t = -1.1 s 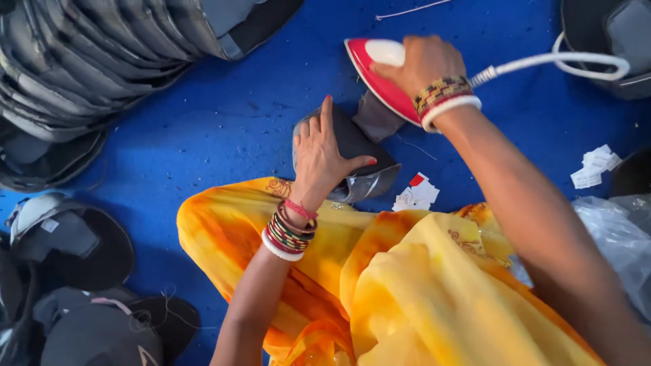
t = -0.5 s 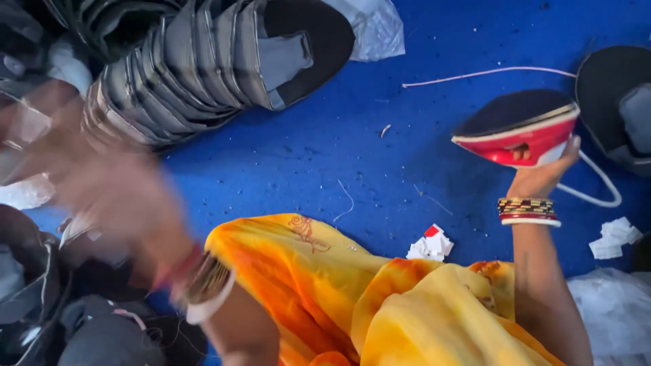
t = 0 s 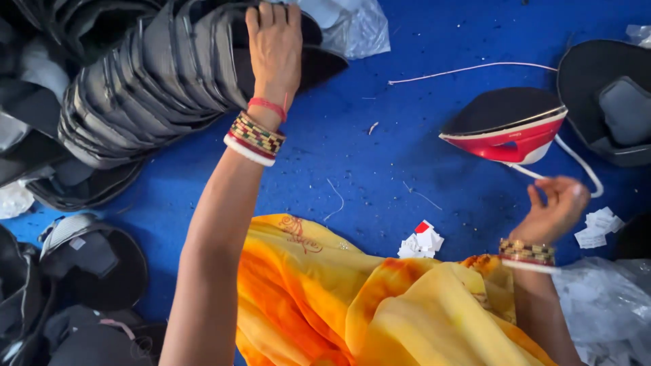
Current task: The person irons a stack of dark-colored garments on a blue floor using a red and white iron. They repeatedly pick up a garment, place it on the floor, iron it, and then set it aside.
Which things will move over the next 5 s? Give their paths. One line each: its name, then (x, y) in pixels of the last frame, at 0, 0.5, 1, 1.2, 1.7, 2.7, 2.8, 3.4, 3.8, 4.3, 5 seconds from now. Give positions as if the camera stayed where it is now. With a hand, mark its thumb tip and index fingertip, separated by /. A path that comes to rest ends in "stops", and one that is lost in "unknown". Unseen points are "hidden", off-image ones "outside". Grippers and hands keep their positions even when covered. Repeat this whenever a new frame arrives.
red and white iron: (506, 127) (506, 127) (506, 127) (506, 127) (506, 127) (506, 127) (506, 127) (470, 125) (420, 144) (401, 154) (403, 155)
dark grey fabric shoe upper: (273, 36) (338, 179) (362, 198) (359, 193) (355, 200) (355, 203) (355, 202) (358, 208) stops
small white label: hidden hidden hidden hidden (424, 230) (391, 147) (393, 145) (395, 152) hidden hidden hidden
left hand: (293, 40)/(289, 6) (335, 199)/(321, 187) (355, 200)/(364, 173) (355, 203)/(367, 172) (355, 202)/(366, 173) (378, 193)/(386, 148) (378, 191)/(386, 147) (380, 193)/(388, 152) (382, 194)/(389, 155) (382, 204)/(382, 182) (392, 209)/(384, 184)
right hand: (576, 186)/(558, 178) (330, 206)/(343, 158) (408, 173)/(401, 154) (416, 227)/(418, 222) (428, 238)/(430, 232) (397, 149)/(403, 149) (398, 150)/(405, 149) (475, 135)/(495, 117) (396, 142)/(429, 133) (383, 149)/(414, 143) (389, 147)/(421, 139)

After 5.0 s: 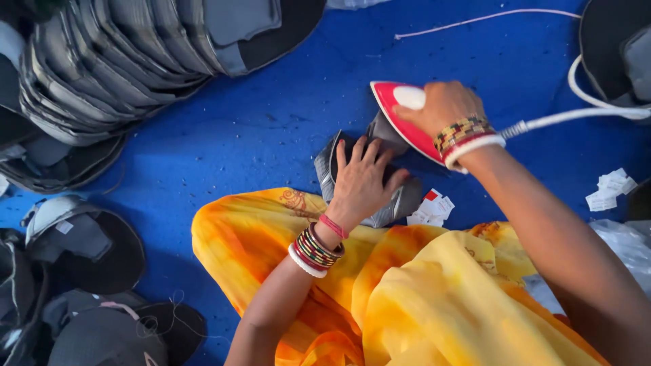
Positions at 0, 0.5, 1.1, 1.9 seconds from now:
red and white iron: (415, 117) (499, 60) (535, 61) (535, 61)
dark grey fabric shoe upper: (368, 175) (21, 212) hidden hidden
dark grey fabric shoe upper: (259, 28) (259, 28) outside (337, 187)
left hand: (399, 176)/(390, 150) (103, 234)/(31, 238) (279, 2)/outside (378, 147)/(366, 98)
right hand: (395, 111)/(427, 101) (551, 59)/(515, 65) (582, 123)/(556, 116) (345, 189)/(331, 163)

